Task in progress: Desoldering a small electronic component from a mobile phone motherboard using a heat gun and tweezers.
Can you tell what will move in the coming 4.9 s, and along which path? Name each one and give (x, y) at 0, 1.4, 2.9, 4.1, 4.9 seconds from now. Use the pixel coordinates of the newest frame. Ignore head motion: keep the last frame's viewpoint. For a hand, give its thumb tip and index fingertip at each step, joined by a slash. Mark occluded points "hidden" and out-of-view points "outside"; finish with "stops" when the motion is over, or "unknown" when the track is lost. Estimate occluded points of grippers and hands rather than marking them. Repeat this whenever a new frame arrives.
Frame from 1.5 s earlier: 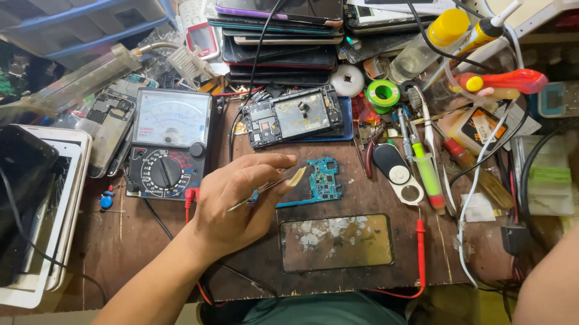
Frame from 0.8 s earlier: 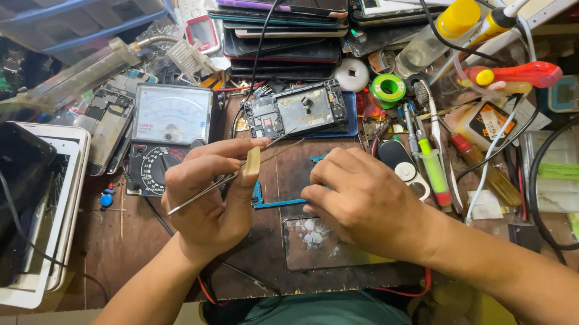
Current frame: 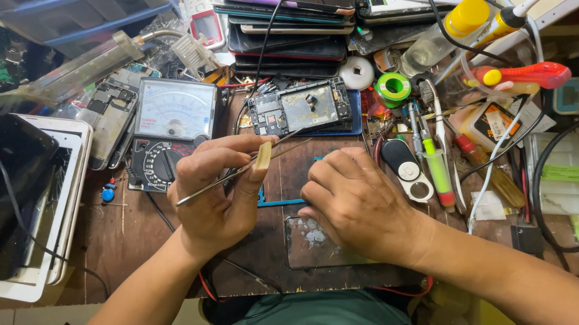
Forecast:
metal tweezers: (242, 170) (224, 170) (250, 175) (298, 212) (308, 205)
blue phone motherboard: (312, 183) (305, 175) (334, 178) stops
left hand: (258, 165)/(237, 163) (245, 162)/(226, 161) (269, 166)/(251, 163) (321, 204)/(309, 199) (325, 207)/(314, 200)
right hand: (299, 207)/(319, 201) (307, 159)/(322, 157) (387, 120)/(395, 110) (371, 144)/(379, 132) (354, 188)/(359, 145)

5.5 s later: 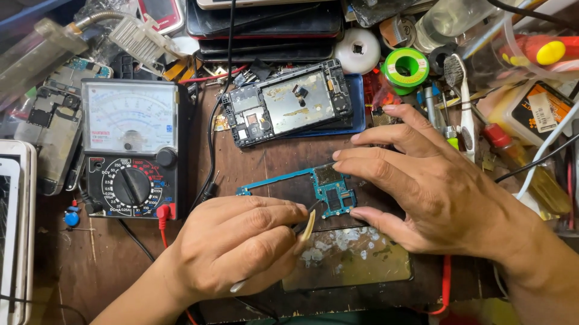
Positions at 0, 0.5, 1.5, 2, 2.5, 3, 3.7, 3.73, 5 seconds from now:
metal tweezers: (285, 239) (279, 241) (264, 234) (212, 243) (219, 244) (228, 213) (239, 193) (238, 194) (274, 228)
green and red flux syringe: (452, 143) (452, 143) (452, 143) (452, 143) (455, 158) (481, 178) (397, 150) (395, 149) (400, 164)
left hand: (306, 241)/(290, 237) (299, 241)/(286, 235) (286, 234)/(271, 229) (207, 245)/(219, 231) (224, 245)/(234, 225) (229, 219)/(232, 199) (268, 194)/(248, 187) (270, 197)/(249, 189) (304, 230)/(281, 223)
right hand: (347, 212)/(341, 162) (345, 214)/(341, 170) (365, 211)/(375, 162) (470, 163)/(486, 135) (437, 162)/(468, 148) (487, 190)/(503, 150) (467, 95)/(391, 93) (458, 101)/(394, 95) (469, 119)/(447, 148)

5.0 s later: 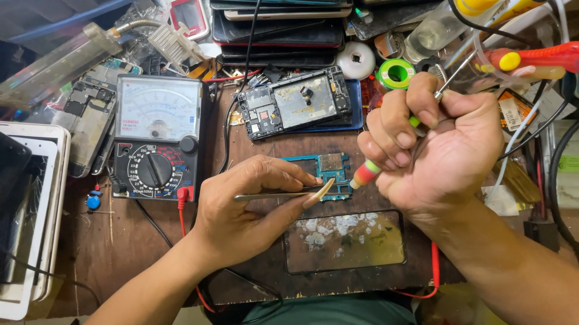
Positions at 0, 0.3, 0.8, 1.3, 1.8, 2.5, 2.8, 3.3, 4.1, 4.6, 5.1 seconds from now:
green and red flux syringe: (395, 142) (393, 143) (392, 145) (391, 146) (390, 147) (394, 142) (411, 139) (412, 142) (409, 142) stops
left hand: (314, 198)/(296, 189) (313, 197)/(295, 189) (312, 197)/(294, 188) (312, 196)/(293, 187) (312, 195)/(294, 190) (307, 191)/(298, 187) (308, 191)/(300, 185) (309, 190)/(302, 188) (305, 194)/(301, 193) (311, 200)/(302, 202) (312, 199)/(303, 201)
right hand: (448, 101)/(432, 126) (446, 100)/(429, 128) (442, 105)/(427, 130) (440, 107)/(427, 132) (440, 109)/(424, 133) (450, 103)/(427, 132) (475, 101)/(444, 129) (476, 106)/(444, 132) (469, 109)/(440, 132) stops

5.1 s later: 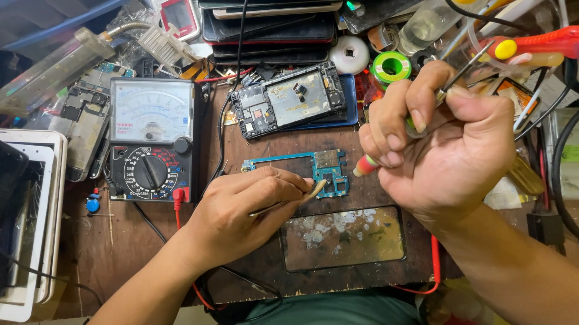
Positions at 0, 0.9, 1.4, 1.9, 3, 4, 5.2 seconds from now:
green and red flux syringe: (396, 136) (397, 137) (400, 137) (400, 137) (394, 138) (384, 140) (369, 140)
right hand: (457, 101)/(428, 126) (455, 103)/(425, 128) (459, 105)/(428, 128) (459, 104)/(428, 127) (453, 108)/(424, 128) (439, 106)/(411, 131) (412, 100)/(400, 125)

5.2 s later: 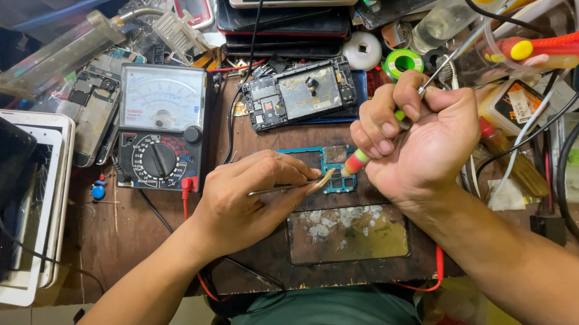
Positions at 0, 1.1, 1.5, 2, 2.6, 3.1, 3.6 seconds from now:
green and red flux syringe: (383, 134) (383, 135) (382, 133) hidden outside (497, 163) (500, 173)
right hand: (429, 94)/(415, 120) (427, 101)/(413, 122) (428, 98)/(409, 121) (480, 165)/(534, 129) outside (479, 165)/(479, 130) (480, 167)/(474, 138)

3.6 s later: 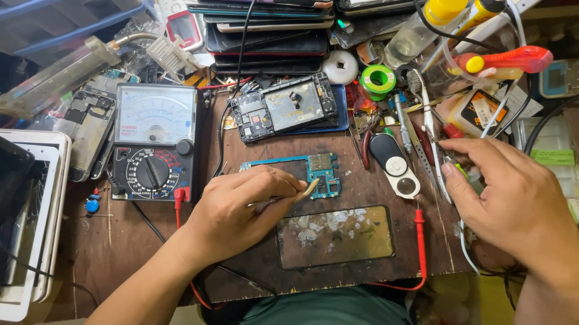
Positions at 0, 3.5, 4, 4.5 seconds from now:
green and red flux syringe: (461, 173) (411, 177) stops

